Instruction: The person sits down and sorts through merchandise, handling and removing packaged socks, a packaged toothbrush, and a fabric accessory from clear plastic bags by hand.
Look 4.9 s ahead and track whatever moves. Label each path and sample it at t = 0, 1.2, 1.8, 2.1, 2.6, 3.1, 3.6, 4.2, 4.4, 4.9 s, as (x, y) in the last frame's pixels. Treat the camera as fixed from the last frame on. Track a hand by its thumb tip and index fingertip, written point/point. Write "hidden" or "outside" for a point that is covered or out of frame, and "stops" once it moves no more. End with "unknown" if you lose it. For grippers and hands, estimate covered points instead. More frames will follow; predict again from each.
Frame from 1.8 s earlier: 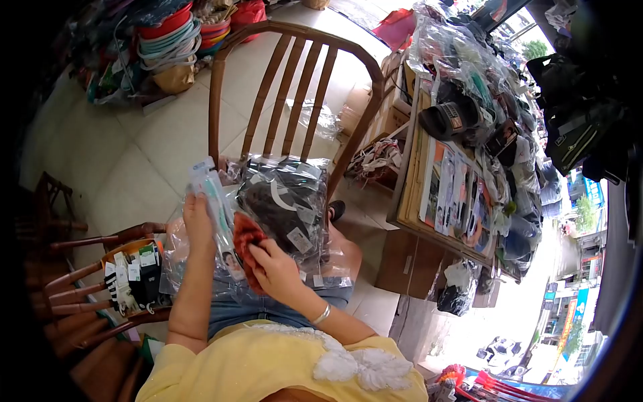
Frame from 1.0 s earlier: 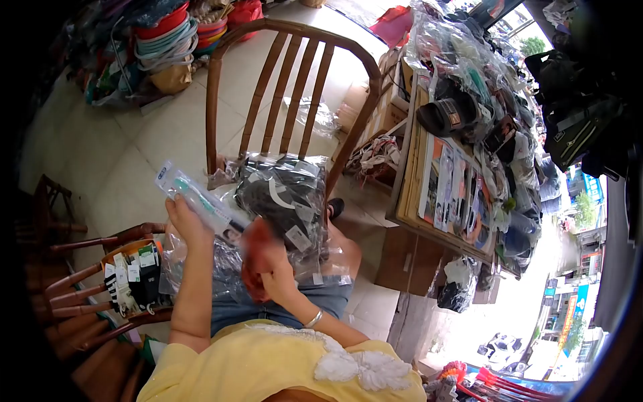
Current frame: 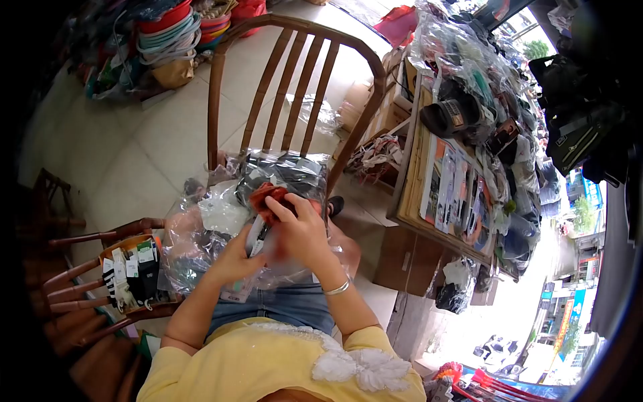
packaged toothbrush: (248, 259) (229, 225) (234, 221) (235, 224) (242, 255) (248, 260) (241, 256) (206, 213) (206, 212) (230, 226)
rust-red cloth: (273, 213) (262, 221) (259, 234) (264, 258) (239, 235) (248, 206) (275, 230) (238, 262) (237, 258) (256, 229)
left hand: (265, 257)/(261, 223) (217, 200)/(228, 195) (225, 195)/(234, 189) (212, 194)/(225, 193) (245, 222)/(253, 205) (239, 219)/(245, 203) (241, 231)/(246, 206) (191, 181)/(187, 164) (190, 184)/(191, 171) (208, 199)/(223, 191)
right hand: (277, 222)/(272, 198) (252, 249)/(240, 231) (249, 253)/(245, 241) (266, 261)/(259, 253) (247, 248)/(244, 224) (253, 239)/(249, 219) (290, 214)/(297, 195) (238, 286)/(222, 268) (237, 280)/(223, 269) (255, 238)/(261, 205)

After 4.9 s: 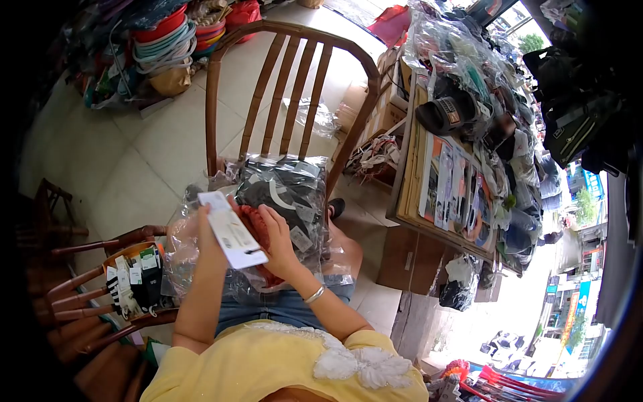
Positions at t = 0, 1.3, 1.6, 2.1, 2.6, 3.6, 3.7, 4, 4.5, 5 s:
packaged toothbrush: (231, 230) (449, 179) (447, 185) stops
rust-red cloth: (257, 233) (258, 243) (258, 243) (305, 244) (341, 255) (314, 210) (280, 218) (298, 228) (336, 234) (334, 237)
large clear plastic bag of socks: (271, 219) (248, 224) (233, 236) (230, 235) (241, 230) (239, 230) (240, 229) (241, 226) (234, 234) (240, 230)
left hand: (208, 205)/(223, 196) (212, 237)/(210, 227) (197, 237)/(195, 229) (229, 220)/(224, 209) (250, 198)/(244, 200) (248, 234)/(237, 227) (249, 241)/(238, 231) (245, 252)/(239, 237) (241, 244)/(229, 231) (256, 197)/(232, 188)
right hand: (256, 241)/(260, 209) (450, 203)/(462, 190) (328, 226)/(322, 210) (321, 250)/(316, 228) (356, 262)/(357, 243) (307, 224)/(308, 208) (277, 238)/(273, 221) (305, 244)/(301, 228) (339, 244)/(341, 230) (335, 246)/(339, 233)

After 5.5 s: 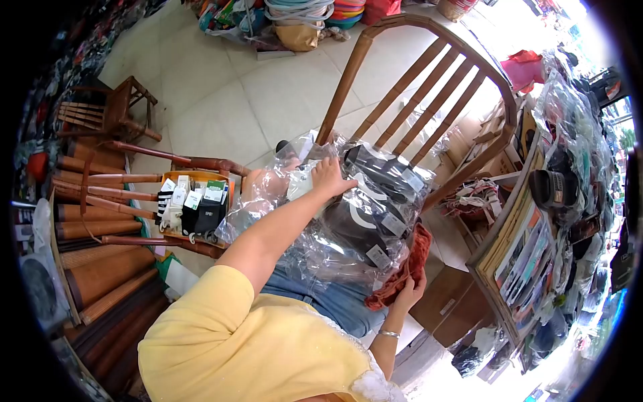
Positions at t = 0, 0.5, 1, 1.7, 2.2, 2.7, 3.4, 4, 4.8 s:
rust-red cloth: (410, 268) (407, 269) (404, 268) (405, 267) (404, 266) (399, 271) (403, 204) (335, 184) (312, 198)
large clear plastic bag of socks: (334, 211) (344, 211) (345, 212) (324, 206) (324, 209) (326, 209) (311, 217) (309, 219) (321, 217)
left hand: (354, 182)/(335, 156) (348, 164)/(335, 150) (351, 179)/(343, 183) (376, 221)/(362, 190) (341, 207)/(330, 180) (340, 186)/(341, 173) (301, 245)/(297, 221) (297, 229)/(299, 236) (295, 226)/(298, 232)
right hand: (409, 276)/(419, 267) (408, 279)/(417, 269) (404, 275)/(415, 265) (406, 274)/(415, 264) (406, 274)/(415, 264) (402, 273)/(411, 264) (404, 222)/(415, 203) (357, 195)/(349, 181) (321, 225)/(315, 210)

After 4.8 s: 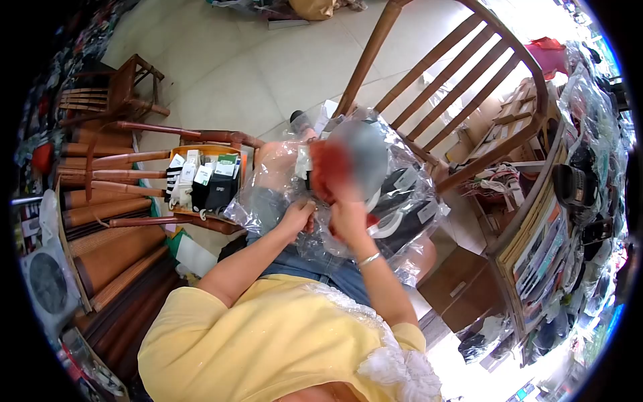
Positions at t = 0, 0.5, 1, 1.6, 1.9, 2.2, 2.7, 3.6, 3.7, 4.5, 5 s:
rust-red cloth: (334, 176) (404, 228) stops
large clear plastic bag of socks: (342, 196) (328, 195) (334, 193) stops
single packaged pair of black socks: (360, 161) (360, 161) (360, 161) (360, 161) (354, 181) (358, 183) (357, 187) (330, 229) (327, 238) (285, 214) (304, 207)
left hand: (313, 204)/(315, 210) (301, 202)/(287, 182) (298, 214)/(301, 210) (324, 210)/(334, 192) (337, 200)/(337, 191) (339, 195)/(341, 188) (329, 212)/(331, 206) (303, 193)/(307, 180) (302, 192)/(306, 179) (240, 225)/(235, 203) (269, 229)/(259, 208)
right hand: (341, 203)/(335, 188) (409, 250)/(411, 229) (362, 236)/(372, 215) (343, 242)/(348, 240) (351, 240)/(357, 239) (353, 236)/(362, 237) (365, 221)/(371, 225) (356, 259)/(353, 247) (355, 270)/(351, 257) (332, 201)/(343, 198) (339, 203)/(354, 186)

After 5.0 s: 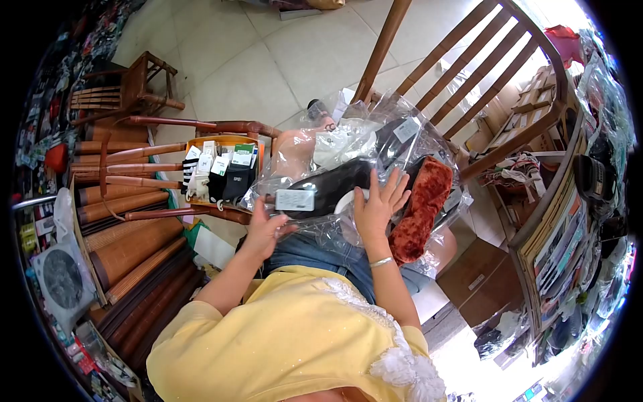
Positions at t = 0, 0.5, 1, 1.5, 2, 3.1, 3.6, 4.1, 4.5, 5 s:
rust-red cloth: (423, 209) (420, 209) (413, 157) (408, 189) (418, 174) (356, 218) (368, 194) (392, 265) (370, 203) (404, 248)
large clear plastic bag of socks: (360, 169) (353, 175) (361, 178) (357, 175) (359, 172) (406, 196) (419, 203) (403, 189) (397, 193) (378, 181)
single packaged pair of black socks: (323, 193) (390, 158) hidden hidden hidden hidden hidden hidden hidden hidden
left hand: (287, 218)/(277, 197) (358, 195)/(354, 180) (341, 153)/(335, 157) (320, 177)/(318, 186) (314, 180)/(314, 188) (311, 174)/(316, 179) (330, 153)/(337, 157) (318, 163)/(320, 168) (323, 177)/(334, 178) (347, 199)/(352, 204)
right hand: (360, 191)/(374, 173) (423, 205)/(446, 192) (416, 165)/(419, 145) (409, 175)/(411, 162) (419, 161)/(423, 148) (348, 229)/(348, 215) (348, 202)/(349, 184) (382, 263)/(382, 252) (355, 229)/(349, 212) (411, 251)/(414, 231)

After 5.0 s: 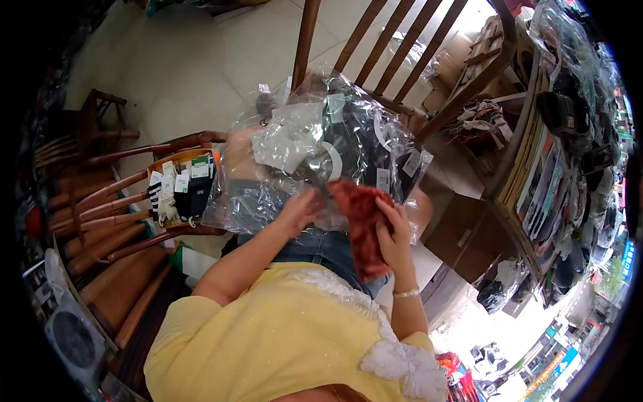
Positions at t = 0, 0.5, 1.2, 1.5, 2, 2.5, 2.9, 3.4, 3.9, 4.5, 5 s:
rust-red cloth: (364, 223) (378, 190) (364, 186) (355, 190) (382, 199) (446, 228) (347, 183) (297, 160) (285, 177) (395, 216) (410, 229)
large clear plastic bag of socks: (316, 161) (321, 159) (318, 157) (314, 159) (336, 144) (338, 177) (314, 173) (311, 171) (310, 168) (316, 177) (334, 176)
left hand: (305, 185)/(312, 189) (305, 181)/(310, 184) (316, 151)/(314, 155) (305, 149)/(315, 156) (319, 140)/(322, 139) (343, 212)/(343, 206) (332, 239)/(331, 235) (333, 245)/(329, 239) (335, 245)/(330, 239) (327, 248)/(338, 237) (297, 190)/(294, 158)
right hand: (379, 224)/(377, 202) (394, 195)/(394, 175) (372, 200)/(366, 180) (358, 203)/(350, 183) (391, 209)/(392, 190) (449, 230)/(466, 209) (360, 192)/(356, 176) (325, 161)/(315, 147) (305, 182)/(294, 167) (399, 231)/(394, 218) (412, 247)/(410, 235)

